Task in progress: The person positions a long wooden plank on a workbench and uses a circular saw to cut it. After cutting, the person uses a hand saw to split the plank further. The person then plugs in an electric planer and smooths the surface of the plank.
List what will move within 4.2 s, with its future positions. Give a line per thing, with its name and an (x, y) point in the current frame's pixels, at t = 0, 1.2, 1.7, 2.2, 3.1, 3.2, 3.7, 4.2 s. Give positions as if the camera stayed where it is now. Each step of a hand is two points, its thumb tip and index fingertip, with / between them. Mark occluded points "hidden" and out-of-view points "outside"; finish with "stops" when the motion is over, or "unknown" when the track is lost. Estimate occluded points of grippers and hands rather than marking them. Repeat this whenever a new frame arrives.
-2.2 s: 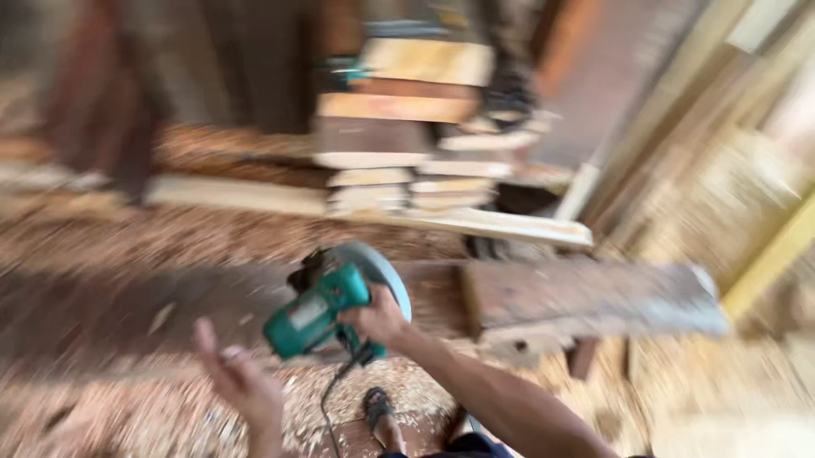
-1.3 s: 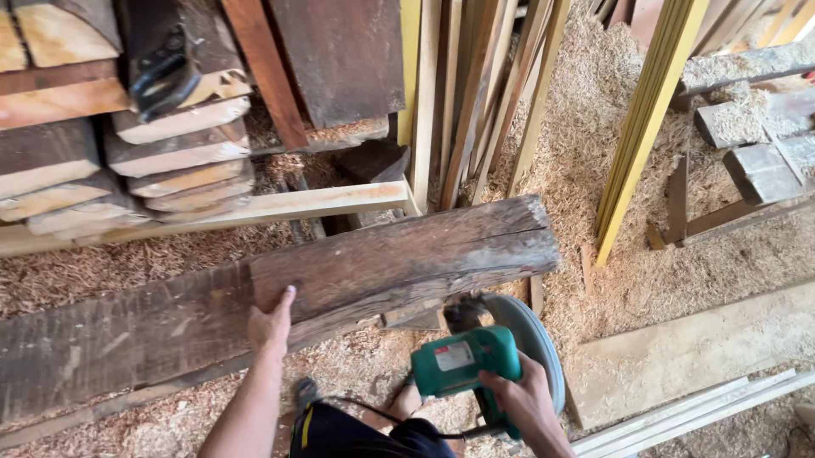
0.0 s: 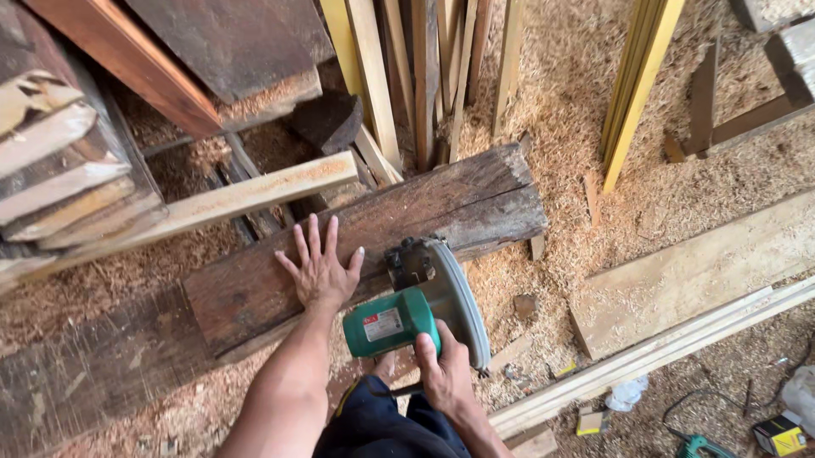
green circular saw: (418, 314) (414, 310) (412, 303) (411, 297) (405, 280) (405, 276) (402, 266) (400, 259)
left hand: (361, 252)/(332, 216) (360, 246)/(323, 212) (360, 247)/(325, 212) (361, 247)/(327, 213) (348, 246)/(324, 216) (343, 249)/(321, 217) (342, 249)/(321, 218) (329, 250)/(304, 222)
right hand: (421, 331)/(419, 330) (421, 342)/(423, 345) (418, 330)/(417, 337) (419, 321)/(417, 329) (412, 302)/(410, 309) (409, 300)/(412, 308) (410, 285)/(408, 296) (405, 278)/(406, 286)

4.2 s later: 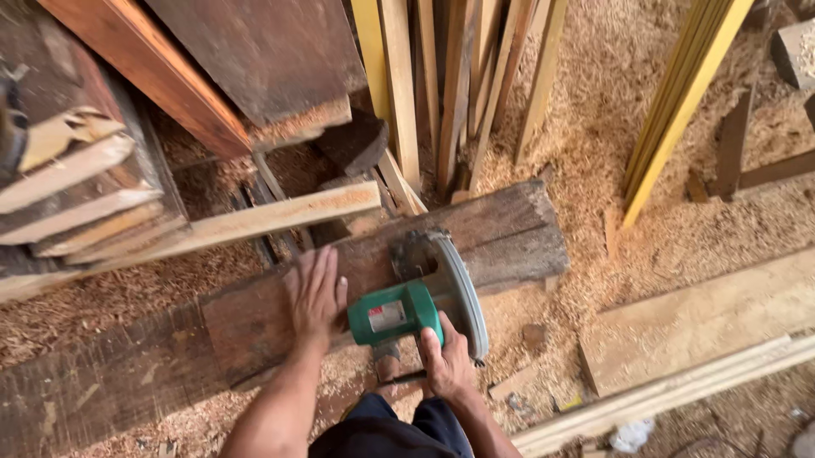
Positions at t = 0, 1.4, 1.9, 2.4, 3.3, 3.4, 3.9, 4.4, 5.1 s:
green circular saw: (419, 304) (411, 279) (405, 269) (404, 260) (397, 245) (396, 242) (388, 217) (378, 186) (400, 142)
right hand: (424, 326)/(423, 331) (423, 298)/(412, 300) (419, 281)/(408, 280) (418, 269)/(407, 266) (412, 248)/(401, 246) (413, 244)/(399, 247) (402, 218)/(392, 224) (390, 181)/(387, 198) (414, 135)/(407, 148)

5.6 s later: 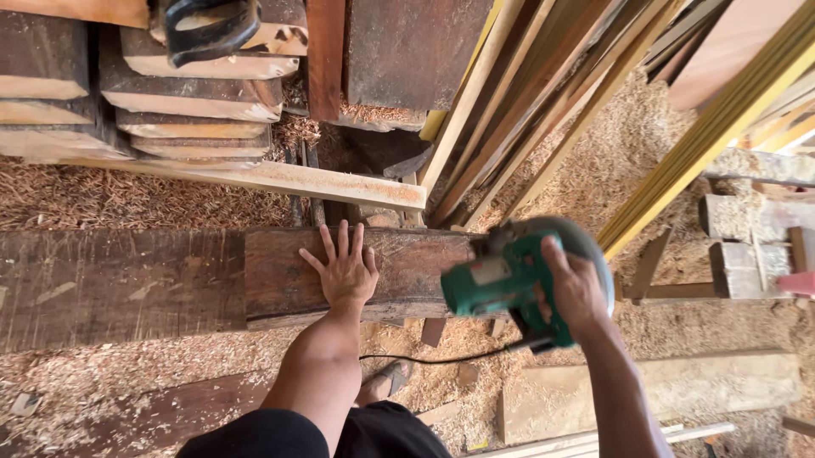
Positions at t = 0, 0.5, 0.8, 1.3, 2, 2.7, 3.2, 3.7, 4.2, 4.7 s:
green circular saw: (528, 280) (496, 323) (509, 319) (495, 312) (505, 320) (488, 326) (513, 334) (510, 326) (507, 322) (446, 344)
left hand: (370, 251)/(359, 225) (375, 282)/(361, 238) (335, 305)/(307, 256) (333, 301)/(297, 250) (326, 298)/(303, 270) (320, 294)/(305, 261) (325, 293)/(293, 247) (298, 249)/(259, 245) (333, 301)/(297, 249) (295, 289)/(278, 261)
right hand: (550, 238)/(530, 267) (489, 264)/(497, 303) (488, 255)/(500, 289) (473, 248)/(496, 281) (458, 257)/(479, 292) (446, 265)/(468, 303) (471, 259)/(491, 305) (471, 256)/(492, 288) (474, 256)/(496, 294) (418, 300)/(434, 302)

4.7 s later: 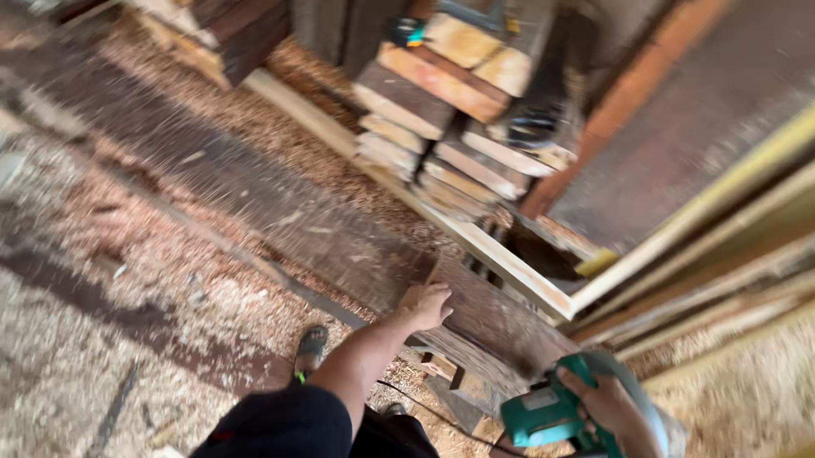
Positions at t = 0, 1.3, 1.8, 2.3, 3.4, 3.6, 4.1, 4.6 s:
green circular saw: (579, 410) (328, 229) (314, 228) (314, 218) stops
hand saw with black handle: (541, 108) (541, 108) (541, 108) (541, 108) (616, 362) (617, 431) (627, 447) (630, 451)
left hand: (454, 314)/(450, 291) (274, 161)/(275, 149) (305, 161)/(309, 153) (370, 145)/(377, 130) (492, 331)/(502, 302) (514, 371)/(527, 336) (557, 395)/(565, 357) (556, 391)/(559, 343)
right hand: (559, 369)/(568, 383) (283, 211)/(304, 205) (332, 193)/(336, 179) (533, 138)/(525, 151) (586, 410)/(573, 428) outside outside outside

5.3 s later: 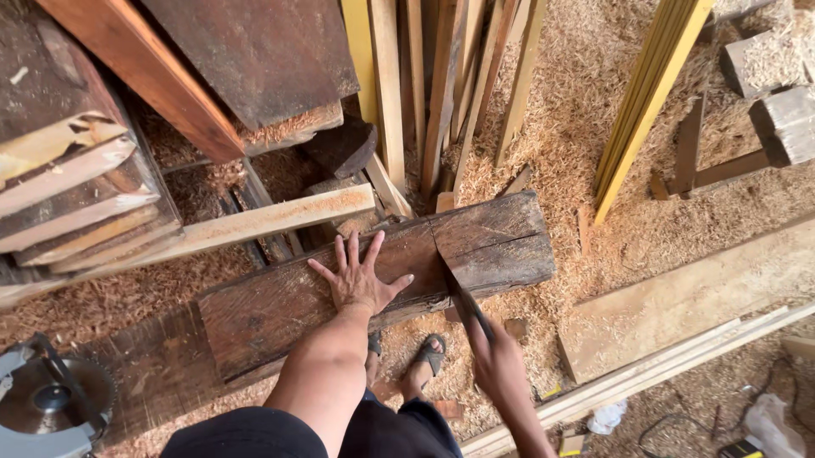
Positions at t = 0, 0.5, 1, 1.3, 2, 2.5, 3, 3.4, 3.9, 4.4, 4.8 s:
hand saw with black handle: (466, 303) (456, 285) (449, 278) (483, 360) (471, 347) (484, 374) (483, 381) (452, 307) (447, 296) (457, 328) (484, 384)
right hand: (479, 325)/(474, 330) (457, 296)/(459, 306) (448, 284)/(449, 290) (507, 405)/(516, 388) (483, 381)/(484, 374) (505, 409)/(509, 393) (500, 420)/(500, 405) (454, 321)/(453, 325) (444, 306)/(445, 312) (455, 343)/(454, 334) (491, 420)/(493, 404)

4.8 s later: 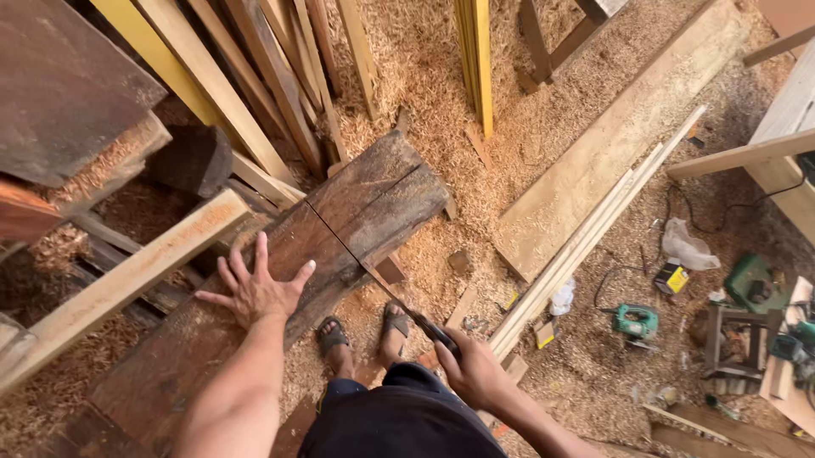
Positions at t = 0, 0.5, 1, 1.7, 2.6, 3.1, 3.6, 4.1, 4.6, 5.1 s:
hand saw with black handle: (418, 318) (405, 309) (373, 271) (416, 332) (396, 305) (374, 287) (372, 289) (375, 290) (374, 297) (409, 304)
short cracked end piece of dark wooden plank: (378, 197) (378, 197) (378, 197) (378, 197) (382, 200) (387, 200) (387, 203) (389, 204) (384, 206) (378, 171)
left hand: (313, 265)/(258, 231) (312, 264)/(258, 231) (312, 264)/(258, 229) (371, 191)/(338, 162) (364, 194)/(320, 197) (368, 194)/(326, 195) (372, 196)/(330, 199) (371, 199)/(328, 193) (382, 213)/(345, 189) (386, 201)/(360, 182)
right hand: (438, 346)/(437, 331) (419, 330)/(416, 327) (382, 287)/(383, 286) (433, 353)/(434, 335) (408, 330)/(410, 324) (382, 306)/(386, 300) (379, 309)/(382, 308) (379, 305)/(383, 301) (382, 316)/(387, 298) (434, 327)/(436, 312)

